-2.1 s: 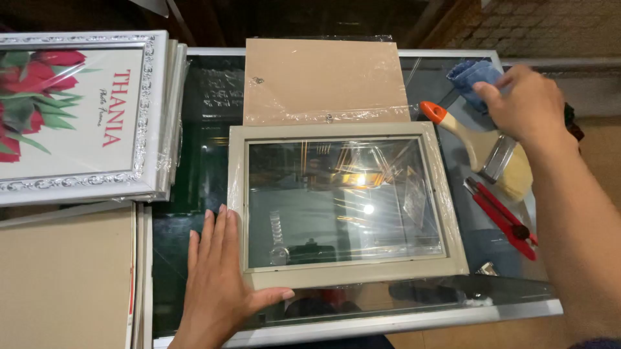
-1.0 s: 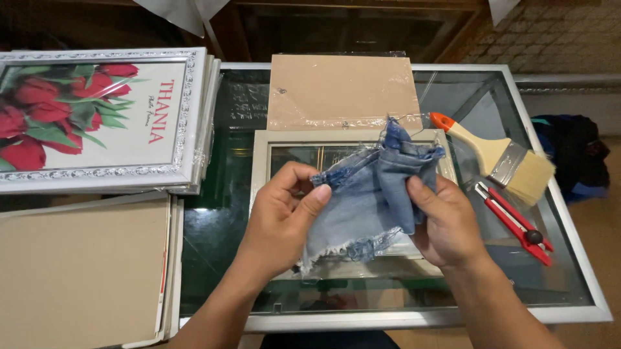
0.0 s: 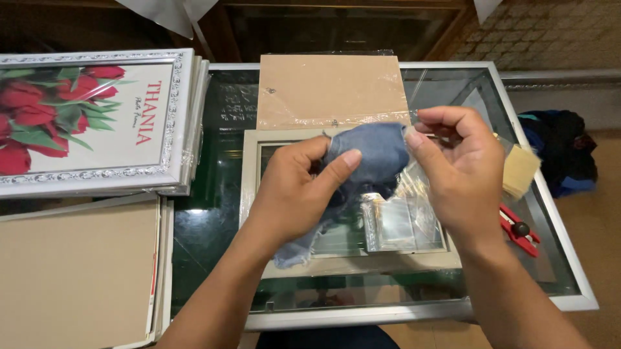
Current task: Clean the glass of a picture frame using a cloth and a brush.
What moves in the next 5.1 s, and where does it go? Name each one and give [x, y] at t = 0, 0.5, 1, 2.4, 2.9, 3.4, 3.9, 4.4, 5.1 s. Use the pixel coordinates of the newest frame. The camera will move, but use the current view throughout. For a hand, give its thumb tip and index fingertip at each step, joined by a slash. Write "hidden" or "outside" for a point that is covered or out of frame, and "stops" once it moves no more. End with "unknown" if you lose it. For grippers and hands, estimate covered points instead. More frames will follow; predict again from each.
blue denim cloth: [357, 174] [355, 212] [356, 164] [380, 177] [395, 121] [400, 114] [378, 182] [359, 196] [344, 208]
left hand: [357, 155]/[341, 182] [327, 196]/[356, 187] [346, 173]/[342, 176] [352, 91]/[398, 54] [401, 178]/[390, 93] [397, 186]/[388, 146] [359, 151]/[345, 161] [359, 193]/[349, 191] [357, 189]/[362, 196]
right hand: [412, 134]/[422, 115] [395, 207]/[372, 169] [358, 165]/[352, 137] [432, 209]/[430, 67] [419, 63]/[414, 44] [428, 30]/outside [384, 167]/[389, 129] [378, 155]/[368, 149] [351, 194]/[349, 194]

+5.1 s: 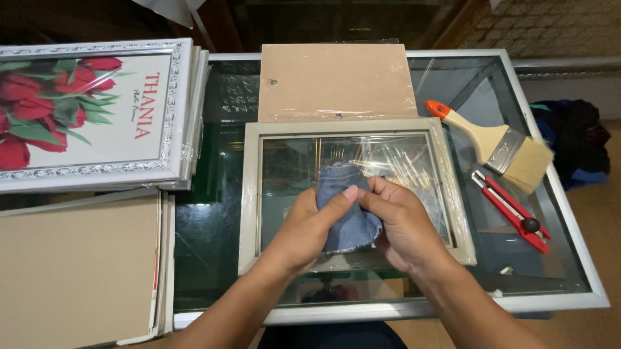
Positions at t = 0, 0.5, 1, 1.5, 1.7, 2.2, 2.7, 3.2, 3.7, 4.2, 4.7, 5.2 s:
blue denim cloth: [346, 208] [358, 187] [344, 184] [409, 165] [365, 166] [407, 167] [329, 180] [397, 174] [355, 181] [280, 159] [355, 151] [344, 174]
left hand: [361, 189]/[365, 197] [339, 176]/[327, 154] [350, 168]/[333, 162] [253, 193]/[234, 169] [254, 190]/[241, 171] [251, 191]/[241, 174] [284, 244]/[246, 201] [286, 246]/[243, 200] [291, 249]/[242, 200] [309, 288]/[238, 204] stops
right hand: [354, 194]/[352, 194] [364, 193]/[355, 178] [356, 193]/[353, 178] [413, 174]/[429, 151] [367, 178]/[374, 162] [412, 175]/[429, 170] [348, 209]/[335, 192] [406, 177]/[419, 147] [368, 203]/[362, 173] [305, 167]/[287, 145] [377, 162]/[359, 133] [351, 182]/[362, 161]

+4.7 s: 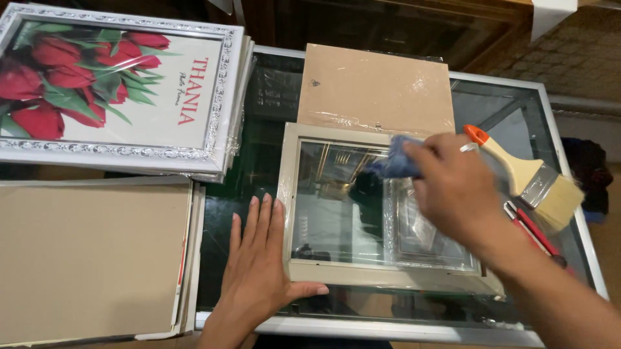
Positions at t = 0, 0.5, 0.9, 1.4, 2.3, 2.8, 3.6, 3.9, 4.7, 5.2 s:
blue denim cloth: [399, 160] [380, 181] [368, 173] [393, 180] [308, 183] [464, 173] [391, 191] [343, 208] [310, 144] [320, 250]
right hand: [420, 175]/[407, 143] [386, 190]/[401, 170] [366, 194]/[385, 159] [429, 192]/[415, 188] [330, 188]/[310, 177] [464, 188]/[473, 184] [396, 217]/[396, 209] [345, 202]/[339, 191] [328, 154]/[316, 140] [330, 249]/[321, 242]

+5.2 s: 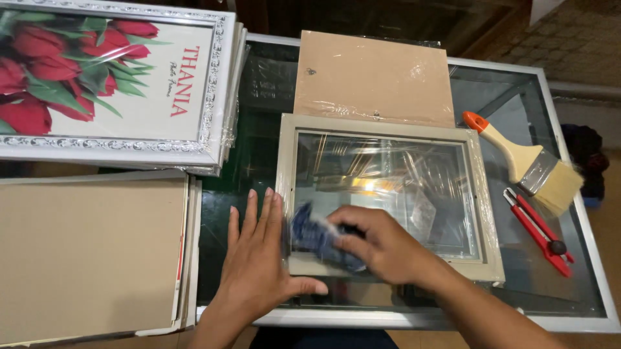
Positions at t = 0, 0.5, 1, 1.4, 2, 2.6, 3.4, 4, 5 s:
blue denim cloth: [323, 240] [345, 218] [313, 147] [319, 143] [387, 140] [469, 147] [458, 239] [327, 234] [419, 217]
left hand: [329, 292]/[275, 195] [344, 224]/[336, 206] [322, 147]/[301, 136] [320, 149]/[313, 137] [383, 153]/[378, 144] [456, 162]/[455, 153] [443, 234]/[454, 234] [304, 228]/[313, 229] [327, 215]/[300, 167]
right hand: [333, 239]/[324, 232] [355, 210]/[342, 216] [466, 149]/[479, 139] [462, 155]/[471, 140] [462, 156]/[468, 139] [467, 160]/[467, 137] [469, 157]/[473, 135] [466, 154]/[472, 132] [426, 222]/[423, 193]

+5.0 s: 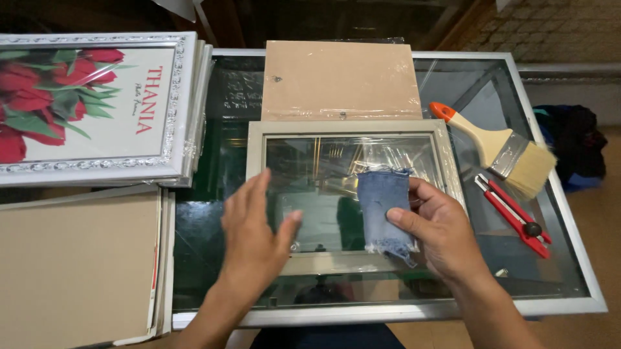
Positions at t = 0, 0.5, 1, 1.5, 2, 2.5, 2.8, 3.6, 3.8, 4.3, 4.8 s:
blue denim cloth: [385, 210] [301, 200] [356, 169] [278, 157] [274, 148] [279, 145] [297, 246] [337, 161] [349, 241] [381, 238] [402, 232]
left hand: [297, 215]/[267, 171] [258, 219]/[244, 192] [289, 280]/[239, 210] [293, 276]/[237, 209] [294, 279]/[237, 208] [299, 279]/[240, 210] [298, 280]/[238, 208] [296, 277]/[243, 208] stops
right hand: [390, 214]/[388, 187] [305, 224]/[303, 193] [365, 193]/[367, 166] [305, 170]/[278, 153] [302, 160]/[278, 142] [307, 150]/[284, 138] [333, 235]/[304, 228] [367, 172]/[349, 164] [386, 246]/[354, 242] [415, 244]/[387, 239] [434, 238]/[404, 234]

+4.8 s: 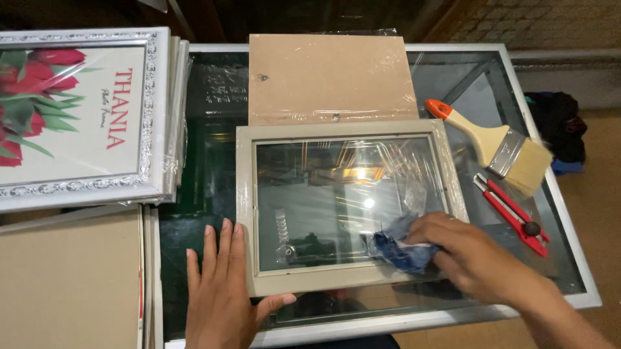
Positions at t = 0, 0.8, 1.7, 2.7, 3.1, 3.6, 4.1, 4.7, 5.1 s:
blue denim cloth: [405, 244] [318, 222] [428, 169] [265, 238] [397, 186] [385, 166] [398, 177] [398, 165] [375, 174]
right hand: [437, 249]/[408, 248] [327, 227]/[319, 218] [424, 182]/[435, 153] [289, 253]/[264, 237] [409, 175]/[425, 161] [392, 189]/[403, 159] [405, 174]/[416, 157] [399, 193]/[399, 184] [379, 179]/[390, 140]

